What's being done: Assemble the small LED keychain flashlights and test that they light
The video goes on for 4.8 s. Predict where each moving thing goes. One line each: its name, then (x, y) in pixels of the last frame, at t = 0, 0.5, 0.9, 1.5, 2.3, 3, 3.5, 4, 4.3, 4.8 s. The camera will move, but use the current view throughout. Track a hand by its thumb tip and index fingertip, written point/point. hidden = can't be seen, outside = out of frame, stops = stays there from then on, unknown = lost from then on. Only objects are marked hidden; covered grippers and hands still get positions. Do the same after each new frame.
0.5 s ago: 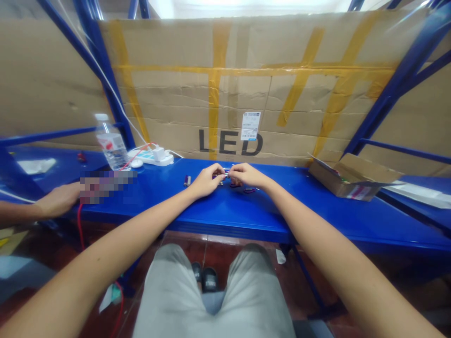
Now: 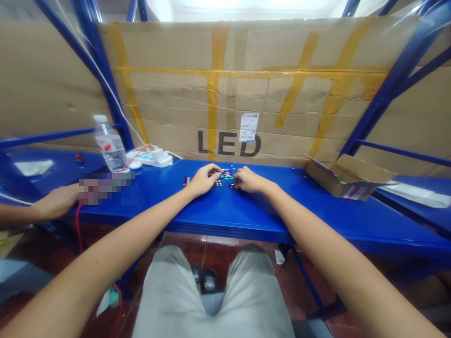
flashlight end cap with keychain clip: (235, 185) (234, 184) (232, 182) (232, 180) (228, 173) stops
left hand: (220, 173)/(222, 172) (220, 173)/(221, 173) (222, 174)/(221, 174) (221, 174)/(220, 175) (220, 171)/(219, 172) (223, 175)/(225, 178) (223, 177)/(227, 181) (222, 177)/(225, 180) (224, 175)/(224, 177) (225, 179)/(224, 175)
right hand: (237, 187)/(237, 188) (236, 185)/(233, 186) (231, 181)/(229, 183) (233, 178)/(230, 181) (230, 171)/(229, 172) (234, 178)/(227, 180) (234, 181)/(225, 178) (235, 179)/(227, 177) (234, 174)/(227, 176) (234, 175)/(228, 176)

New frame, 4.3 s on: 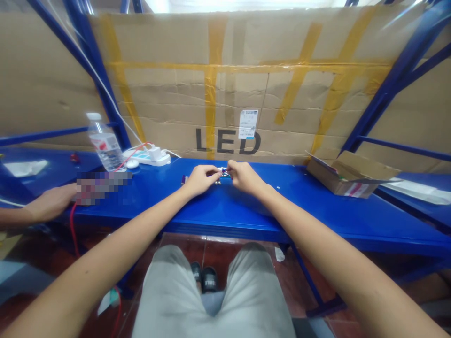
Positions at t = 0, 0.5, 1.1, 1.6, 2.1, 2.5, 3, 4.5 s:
right hand: (233, 173)/(226, 174) (233, 173)/(227, 175) (229, 169)/(226, 171) (227, 173)/(223, 175) (227, 174)/(224, 176) (231, 176)/(226, 179) (227, 179)/(231, 180) (229, 157)/(224, 175)

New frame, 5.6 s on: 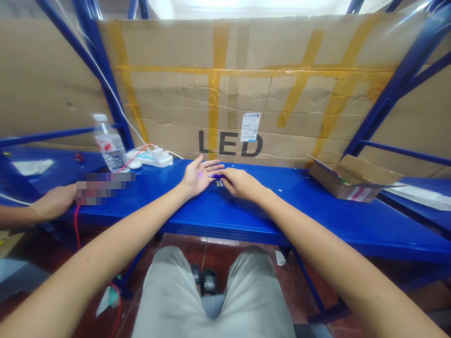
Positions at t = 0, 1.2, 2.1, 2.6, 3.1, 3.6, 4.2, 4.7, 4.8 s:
blue LED keychain flashlight: (220, 177) (221, 177) (221, 177) (222, 175) (221, 174) (222, 175) (238, 168) (239, 173) (239, 173)
left hand: (203, 154)/(221, 160) (202, 154)/(220, 160) (202, 154)/(221, 161) (203, 155)/(220, 160) (202, 154)/(220, 160) (203, 153)/(219, 162) (208, 168)/(212, 167) (218, 183)/(224, 182) (218, 183)/(224, 182)
right hand: (222, 180)/(217, 177) (224, 181)/(219, 178) (225, 180)/(218, 178) (224, 179)/(218, 177) (224, 178)/(216, 173) (225, 177)/(218, 174) (243, 171)/(243, 171) (244, 167)/(243, 170) (249, 168)/(247, 171)

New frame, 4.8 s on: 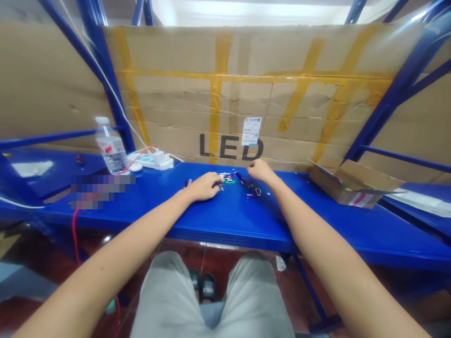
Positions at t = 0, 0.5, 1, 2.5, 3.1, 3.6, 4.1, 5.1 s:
dark red flashlight barrel: (190, 182) (203, 180) (217, 177) (227, 178) (224, 178) stops
left hand: (218, 186)/(224, 185) (196, 184)/(196, 182) (218, 176)/(217, 169) (210, 188)/(212, 190) (222, 178)/(224, 176) (224, 178)/(225, 176) (222, 183)/(222, 180) (222, 177)/(225, 177)
right hand: (250, 172)/(248, 174) (242, 176)/(243, 179) (220, 183)/(219, 181) (228, 184)/(227, 180) (225, 186)/(224, 182) (223, 181)/(224, 179) (228, 176)/(220, 179) (227, 180)/(224, 178)

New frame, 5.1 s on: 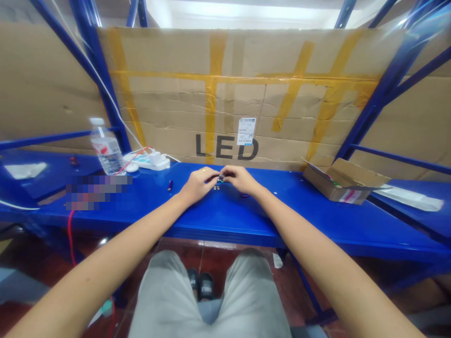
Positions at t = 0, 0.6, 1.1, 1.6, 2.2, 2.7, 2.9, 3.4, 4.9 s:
dark red flashlight barrel: (219, 176) (220, 175) (220, 175) (219, 175) (219, 177) (220, 176) (223, 176) (228, 181) (226, 181)
right hand: (222, 180)/(220, 178) (224, 179)/(222, 176) (227, 177)/(219, 177) (221, 181)/(220, 177) (222, 182)/(221, 179) (223, 181)/(221, 178) (224, 181)/(223, 177) (234, 182)/(226, 185) (228, 187)/(225, 183)

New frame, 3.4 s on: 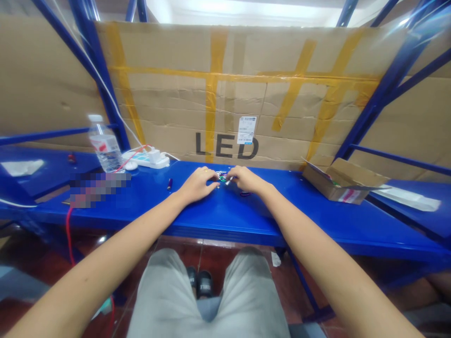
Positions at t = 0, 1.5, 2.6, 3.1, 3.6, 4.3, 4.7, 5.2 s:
left hand: (219, 183)/(219, 181) (224, 180)/(224, 181) (224, 179)/(224, 178) (203, 185)/(206, 186) (198, 188)/(203, 191) (223, 182)/(226, 183) (223, 184)/(226, 184) (213, 185)/(216, 188)
right hand: (234, 181)/(226, 184) (228, 186)/(225, 182) (226, 184)/(226, 178) (226, 190)/(226, 184) stops

